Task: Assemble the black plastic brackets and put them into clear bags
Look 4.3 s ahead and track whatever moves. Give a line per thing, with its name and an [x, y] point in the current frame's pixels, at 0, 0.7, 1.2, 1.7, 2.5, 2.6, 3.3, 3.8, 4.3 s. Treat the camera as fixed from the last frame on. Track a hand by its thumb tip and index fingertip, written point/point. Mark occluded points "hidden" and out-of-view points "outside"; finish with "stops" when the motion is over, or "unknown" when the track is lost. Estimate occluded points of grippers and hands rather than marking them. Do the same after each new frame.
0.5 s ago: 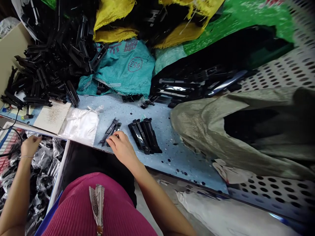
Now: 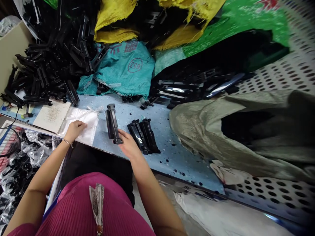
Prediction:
black plastic bracket set: [113, 124] [96, 135] [68, 142] hidden hidden hidden hidden hidden hidden
clear plastic bag: [83, 125] [84, 122] [66, 141] hidden hidden hidden hidden hidden hidden
black plastic bracket set: [137, 135] [137, 135] [137, 135] [119, 129] [108, 126] [105, 119] [93, 132] [92, 132] [85, 136]
clear plastic bag: hidden hidden [82, 124] [82, 124] [82, 124] [83, 124] [85, 120] [86, 125] [83, 132]
left hand: [86, 125]/[85, 128] [81, 129]/[87, 118] [68, 162]/[72, 154] unknown
right hand: [114, 132]/[111, 131] [98, 140]/[92, 144] [98, 152]/[93, 144] [123, 136]/[120, 131] [112, 130]/[109, 131] [106, 127]/[104, 128] [96, 137]/[90, 137] [95, 135]/[92, 137] [93, 141]/[94, 143]

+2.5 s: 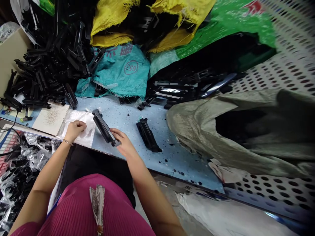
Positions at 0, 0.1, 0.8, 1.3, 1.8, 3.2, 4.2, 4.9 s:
black plastic bracket set: [106, 128] [103, 121] [92, 134] [91, 134] [83, 138] hidden hidden hidden
clear plastic bag: [81, 127] [81, 126] [84, 123] [85, 127] [81, 135] hidden hidden hidden
black plastic bracket set: [148, 135] [148, 135] [148, 135] [148, 135] [148, 135] [126, 131] [94, 134] [101, 133]
left hand: [86, 126]/[85, 127] [85, 126]/[84, 127] [75, 127]/[79, 119] [84, 140]/[90, 127] [87, 156]/[98, 145] [88, 130]/[87, 132] [73, 130]/[80, 131] [72, 133]/[76, 121]
right hand: [110, 132]/[108, 132] [105, 129]/[102, 130] [95, 139]/[89, 139] [94, 137]/[91, 139] [92, 143]/[93, 145] [126, 138]/[124, 137] [100, 143]/[96, 143] [104, 141]/[99, 141]

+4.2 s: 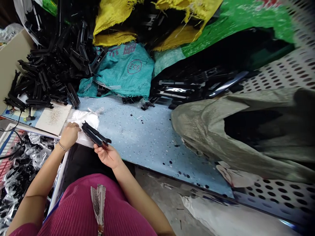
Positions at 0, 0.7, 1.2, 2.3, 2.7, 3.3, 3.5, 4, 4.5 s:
black plastic bracket set: [96, 134] [104, 133] [91, 131] hidden hidden hidden hidden hidden hidden
clear plastic bag: [84, 123] [82, 127] [88, 127] [43, 157] hidden hidden hidden hidden hidden
black plastic bracket: [72, 96] [72, 96] [72, 96] [72, 96] [73, 93] [108, 127] [111, 120] [101, 118] [136, 132]
left hand: [75, 130]/[82, 131] [74, 133]/[78, 121] [85, 146]/[92, 133] [51, 142]/[51, 145] [64, 108]/[63, 105] [109, 123]/[108, 124] [110, 117]/[109, 121] [101, 120]/[90, 115] [116, 128]/[116, 123]
right hand: [102, 143]/[98, 143] [107, 141]/[101, 141] [94, 139]/[92, 141] [92, 131]/[90, 129] [76, 101]/[78, 96] [111, 116]/[110, 117] [113, 122]/[110, 129] [107, 127]/[107, 134] [126, 102]/[126, 104]

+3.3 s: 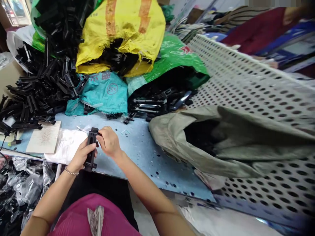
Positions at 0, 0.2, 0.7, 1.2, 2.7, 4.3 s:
black plastic bracket: [91, 149] [92, 143] [84, 141] [130, 161] stops
black plastic bracket: hidden hidden hidden [109, 120] [94, 143] [120, 158]
left hand: [95, 142]/[95, 142] [96, 136]/[95, 139] [88, 139]/[78, 135] [103, 145]/[103, 139] [94, 138]/[95, 137] [106, 140]/[101, 130]
right hand: [97, 135]/[96, 135] [98, 141]/[97, 147] [94, 145]/[95, 151] [110, 119]/[111, 121] [94, 158]/[97, 163] [110, 133]/[107, 144]

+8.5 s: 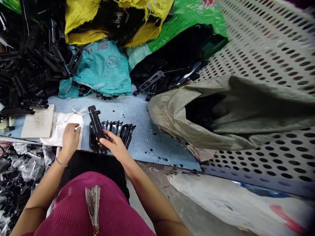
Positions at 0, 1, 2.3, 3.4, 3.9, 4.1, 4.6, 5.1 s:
black plastic bracket: [94, 133] [94, 133] [94, 133] [87, 132] [93, 116] [83, 117] [78, 137] [60, 149]
black plastic bracket: [97, 128] [89, 115] [76, 136] hidden hidden hidden hidden hidden
clear plastic bag: hidden hidden hidden [66, 130] [68, 129] [67, 130] [68, 127] [57, 149]
left hand: [84, 128]/[82, 125] [75, 129]/[73, 131] [60, 131]/[63, 119] [18, 170]/[10, 177] [76, 129]/[75, 132] [71, 129]/[71, 131] [63, 132]/[67, 120] [62, 173]/[71, 162]
right hand: [98, 138]/[96, 132] [90, 123]/[89, 122] [86, 138]/[75, 146] [95, 124]/[90, 121] [90, 125]/[90, 123] [82, 125]/[80, 126] [82, 143]/[77, 146] [81, 156]/[75, 155]

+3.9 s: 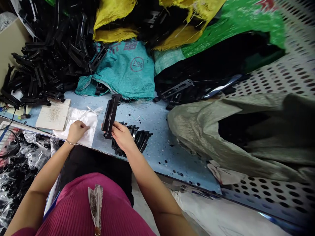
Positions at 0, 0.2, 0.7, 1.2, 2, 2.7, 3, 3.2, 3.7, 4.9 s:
black plastic bracket: [128, 134] [128, 134] [128, 134] [128, 134] [105, 121] [101, 109] [102, 108] [96, 113] [103, 110] [93, 131]
black plastic bracket: [111, 116] [100, 116] [91, 135] [73, 144] hidden hidden hidden hidden hidden hidden
clear plastic bag: [81, 125] [81, 126] [83, 123] [72, 143] hidden hidden hidden hidden hidden hidden
left hand: [89, 127]/[87, 130] [84, 126]/[83, 128] [76, 127]/[81, 116] [73, 167]/[83, 159] [91, 130]/[91, 132] [86, 126]/[82, 126] [84, 127]/[82, 126] [80, 124]/[78, 123] [85, 125]/[84, 128] [71, 125]/[77, 114]
right hand: [107, 125]/[106, 123] [98, 123]/[96, 124] [95, 141]/[89, 143] [93, 154]/[86, 152] [109, 128]/[106, 124] [100, 120]/[98, 122] [100, 120]/[97, 122] [96, 120]/[94, 122] [100, 122]/[99, 123] [93, 140]/[89, 140]

